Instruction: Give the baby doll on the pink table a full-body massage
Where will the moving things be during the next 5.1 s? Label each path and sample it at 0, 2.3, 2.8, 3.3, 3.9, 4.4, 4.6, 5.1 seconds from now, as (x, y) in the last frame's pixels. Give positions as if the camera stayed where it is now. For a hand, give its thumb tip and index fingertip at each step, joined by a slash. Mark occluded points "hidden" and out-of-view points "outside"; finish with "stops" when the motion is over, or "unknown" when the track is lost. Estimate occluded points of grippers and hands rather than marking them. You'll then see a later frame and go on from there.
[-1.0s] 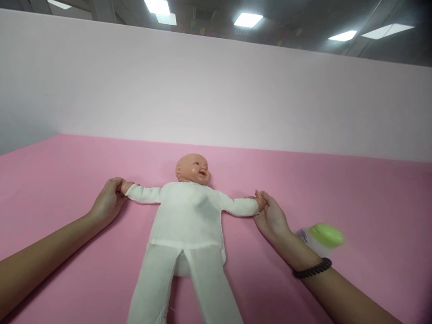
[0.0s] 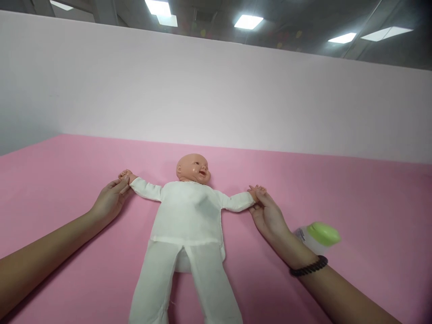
right hand: (255, 189)/(254, 186) (249, 246)/(249, 259) (223, 167)/(225, 168) (225, 168)/(226, 162) (251, 253)/(237, 249) unknown

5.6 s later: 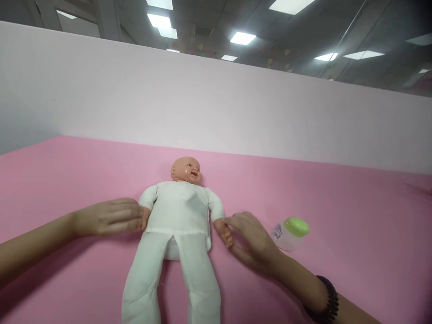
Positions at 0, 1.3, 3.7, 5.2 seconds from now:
baby doll with white cloth body: (180, 213) (179, 213) (182, 220) (179, 223)
left hand: (134, 217)/(137, 215) (128, 179)/(119, 177) outside/(81, 287) outside
right hand: (229, 232)/(222, 224) (239, 193)/(242, 195) (235, 183)/(248, 172) (242, 185)/(244, 181)

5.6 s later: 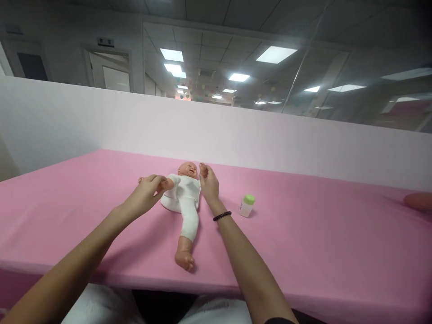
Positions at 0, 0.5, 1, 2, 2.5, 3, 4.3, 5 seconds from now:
left hand: (165, 188)/(165, 186) (157, 193)/(158, 188) (139, 241)/(142, 232) (167, 191)/(169, 189) (146, 250)/(149, 240) (161, 199)/(165, 197) (146, 238)/(148, 229) (174, 193)/(179, 195)

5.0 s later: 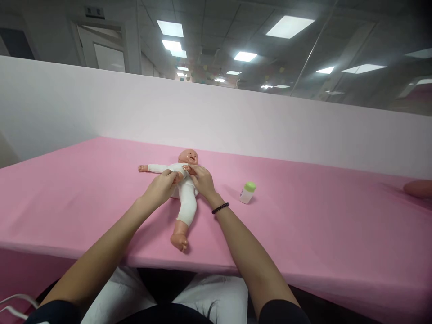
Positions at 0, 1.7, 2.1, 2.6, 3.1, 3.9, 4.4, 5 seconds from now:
left hand: (173, 181)/(178, 183) (168, 183)/(170, 184) (144, 231)/(149, 222) (159, 191)/(160, 189) (170, 184)/(170, 184) (149, 215)/(151, 207) (172, 180)/(176, 183) (142, 238)/(144, 228)
right hand: (192, 175)/(187, 166) (202, 166)/(204, 157) unknown

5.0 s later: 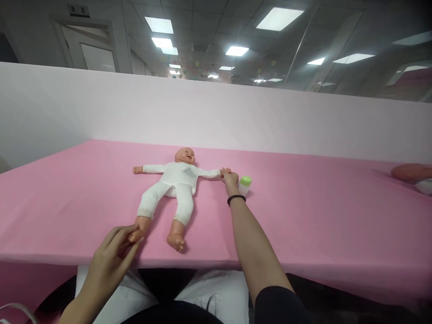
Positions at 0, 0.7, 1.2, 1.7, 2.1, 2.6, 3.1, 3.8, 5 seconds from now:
left hand: (139, 239)/(141, 229) (144, 165)/(142, 164) (143, 170)/(140, 166) (145, 158)/(144, 159) (171, 165)/(173, 160) (159, 159)/(157, 155) (144, 164)/(142, 166) (171, 171)/(175, 168) (172, 172)/(176, 170)

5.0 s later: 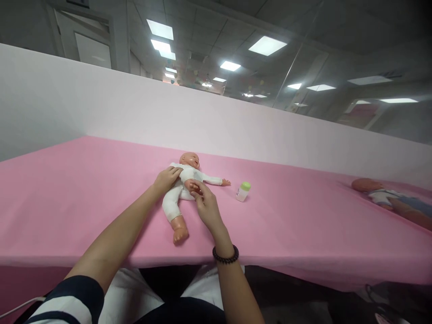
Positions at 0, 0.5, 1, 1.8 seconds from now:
left hand: (178, 175)/(182, 173) (164, 164)/(161, 160) (150, 164)/(144, 163) (172, 164)/(168, 159)
right hand: (195, 193)/(189, 182) (206, 212)/(203, 201) (212, 229)/(208, 219) (210, 202)/(206, 193)

